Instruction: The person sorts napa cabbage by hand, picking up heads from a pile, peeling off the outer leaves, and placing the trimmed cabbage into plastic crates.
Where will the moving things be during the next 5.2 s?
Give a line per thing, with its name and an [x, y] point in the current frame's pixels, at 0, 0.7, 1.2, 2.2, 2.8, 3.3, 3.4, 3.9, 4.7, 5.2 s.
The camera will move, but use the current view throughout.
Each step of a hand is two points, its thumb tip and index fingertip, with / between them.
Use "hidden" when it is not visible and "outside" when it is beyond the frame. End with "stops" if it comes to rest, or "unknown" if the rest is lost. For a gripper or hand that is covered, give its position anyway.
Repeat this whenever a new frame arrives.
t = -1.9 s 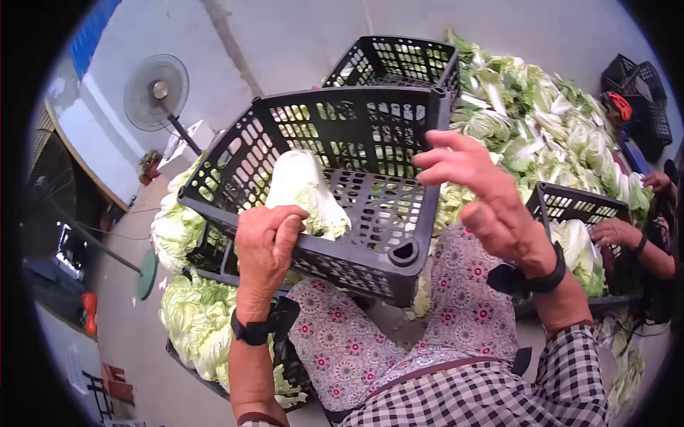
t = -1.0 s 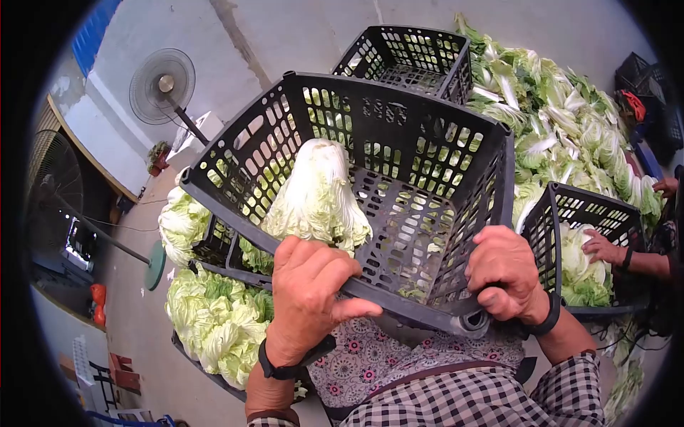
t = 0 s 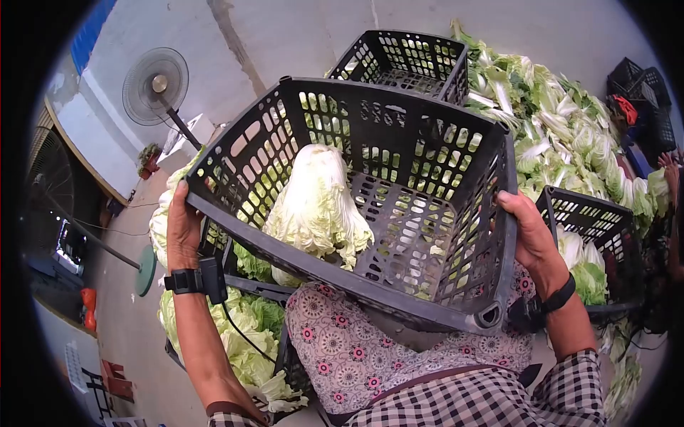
black plastic crate: [363, 197] [360, 186] [412, 175] [457, 176] [447, 159] [446, 175] [449, 184] [468, 202] [472, 194] [432, 192]
pale white napa cabbage: [317, 205] [317, 205] [317, 205] [317, 205] [424, 167] [506, 122] [526, 129] [614, 199] [569, 241] [656, 169]
left hand: [182, 181]/[196, 174] [194, 211]/[197, 203] [305, 157]/[294, 148] [421, 215]/[380, 180] [427, 196]/[375, 168] [422, 202]/[384, 169] [419, 200]/[383, 168] [415, 189]/[380, 167] [428, 186]/[394, 163] [427, 179]/[393, 153]
right hand: [502, 197]/[490, 187] [483, 137]/[476, 123] [527, 172]/[524, 158] [440, 151]/[444, 147] [397, 175]/[399, 155] [509, 125]/[515, 94] [540, 116]/[543, 94] [632, 186]/[636, 174] [574, 226]/[577, 222] [531, 231]/[529, 217]

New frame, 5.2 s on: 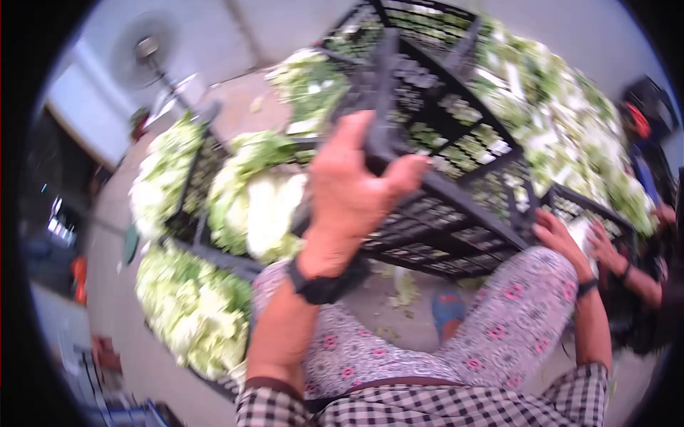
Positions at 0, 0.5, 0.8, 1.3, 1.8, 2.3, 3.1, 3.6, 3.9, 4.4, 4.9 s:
black plastic crate: [427, 171] [417, 170] [418, 170] [419, 164] [422, 161] [418, 158] [445, 159] [527, 200] [569, 226] [619, 265] hidden
left hand: [416, 160]/[374, 121] [414, 161]/[373, 123] [412, 157]/[375, 127] [407, 156]/[371, 126] [375, 118]/[356, 104] [287, 121]/[292, 108] [190, 205]/[206, 184] unknown
right hand: [538, 229]/[538, 211] [545, 244]/[542, 233] [542, 253]/[539, 239] [539, 260]/[535, 230] [542, 223]/[547, 200] [549, 208]/[544, 194] [581, 172]/[577, 167] unknown

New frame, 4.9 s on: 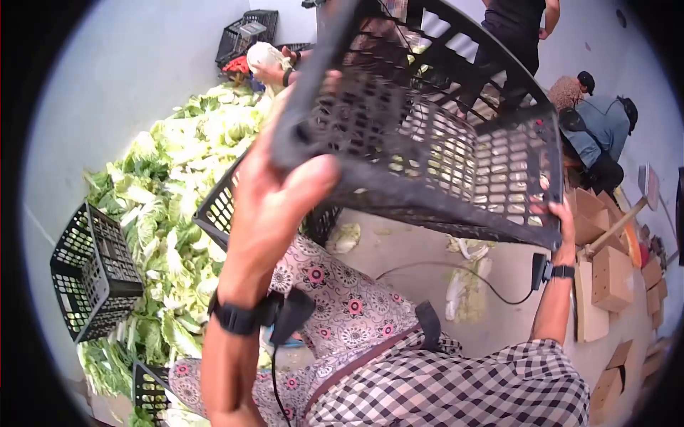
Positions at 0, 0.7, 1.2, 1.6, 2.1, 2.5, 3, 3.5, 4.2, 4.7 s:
black plastic crate: [427, 133] [466, 194] [444, 184] stops
left hand: [328, 166]/[293, 97] [221, 234]/[218, 209] [132, 296]/[135, 264] [102, 356]/[101, 336] [105, 321]/[107, 316] [104, 330]/[108, 323] [95, 340]/[102, 331] [97, 337]/[106, 333] [116, 310]/[128, 317] [116, 298]/[128, 304]
right hand: [553, 204]/[547, 182] [506, 226]/[512, 227] [415, 95]/[409, 81] [339, 227]/[338, 225] [350, 291]/[360, 291] [366, 271]/[369, 273] [354, 319]/[364, 315] [398, 318]/[408, 322] [386, 304]/[397, 308] [499, 277]/[506, 282]

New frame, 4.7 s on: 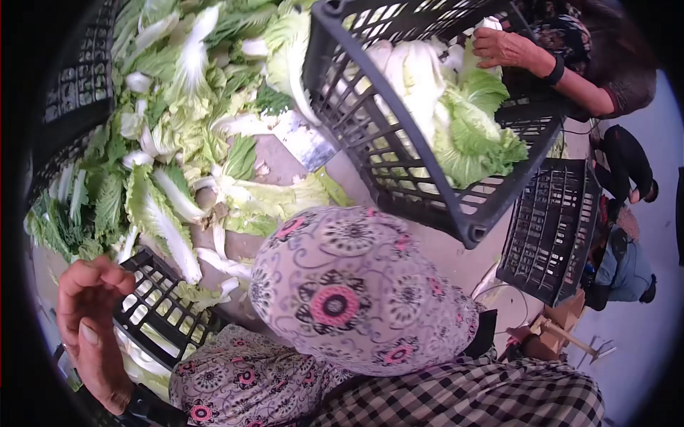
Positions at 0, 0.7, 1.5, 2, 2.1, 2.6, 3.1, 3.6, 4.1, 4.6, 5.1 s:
green-handled cleaver: [310, 147] [312, 154] [318, 159] hidden hidden hidden hidden hidden hidden hidden hidden
right hand: [507, 326]/[507, 333] [349, 227]/[342, 210] [360, 226]/[362, 213] [306, 236]/[295, 222] [272, 258]/[255, 230] unknown

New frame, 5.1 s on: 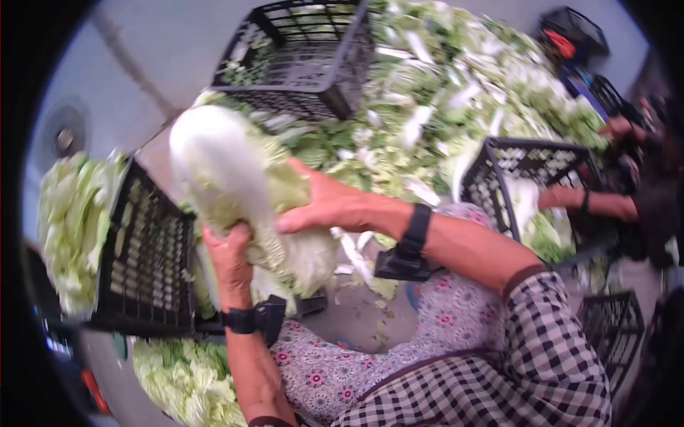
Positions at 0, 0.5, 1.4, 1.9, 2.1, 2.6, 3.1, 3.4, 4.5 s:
loose-leafed green napa cabbage: [254, 197] [477, 113] [535, 182] [526, 193] [528, 187] stops
white-stemmed napa cabbage: [66, 265] [66, 265] [66, 265] [66, 265] [66, 265] [66, 265] [63, 255] [71, 257] [321, 198]
left hand: [245, 219]/[222, 193] [285, 226]/[271, 196] [297, 240]/[295, 219] [309, 250]/[302, 228] [308, 250]/[301, 229] [163, 252]/[158, 233] unknown
right hand: [282, 230]/[277, 159] [486, 108]/[465, 98] [550, 172]/[538, 169] [531, 184]/[532, 184] [548, 163]/[554, 155] [415, 203]/[409, 180] [352, 225]/[354, 205] [341, 223]/[343, 209] [331, 197]/[302, 184]

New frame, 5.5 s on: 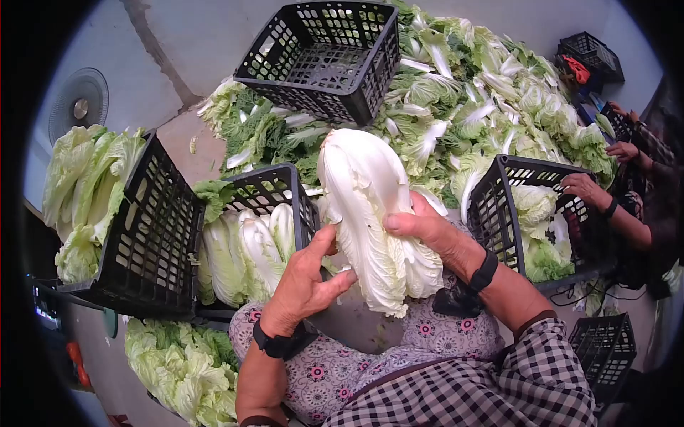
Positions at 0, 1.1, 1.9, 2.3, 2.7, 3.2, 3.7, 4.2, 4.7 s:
white-stemmed napa cabbage: [374, 219] [529, 210] [521, 213] [521, 213] hidden hidden hidden hidden hidden
left hand: [352, 274]/[339, 223] [308, 245]/[306, 226] [313, 251]/[314, 234] [242, 249]/[238, 230] [63, 266]/[59, 256] [77, 259]/[60, 240] [67, 204]/[50, 177] [66, 211]/[60, 191] [57, 199]/[57, 174]
right hand: [389, 219]/[366, 190] [535, 195]/[536, 196] [464, 198]/[454, 183] [402, 249]/[387, 232] [394, 242]/[381, 225] [378, 237]/[369, 221] [362, 226]/[355, 214] [359, 214]/[353, 205] [363, 207]/[359, 196]

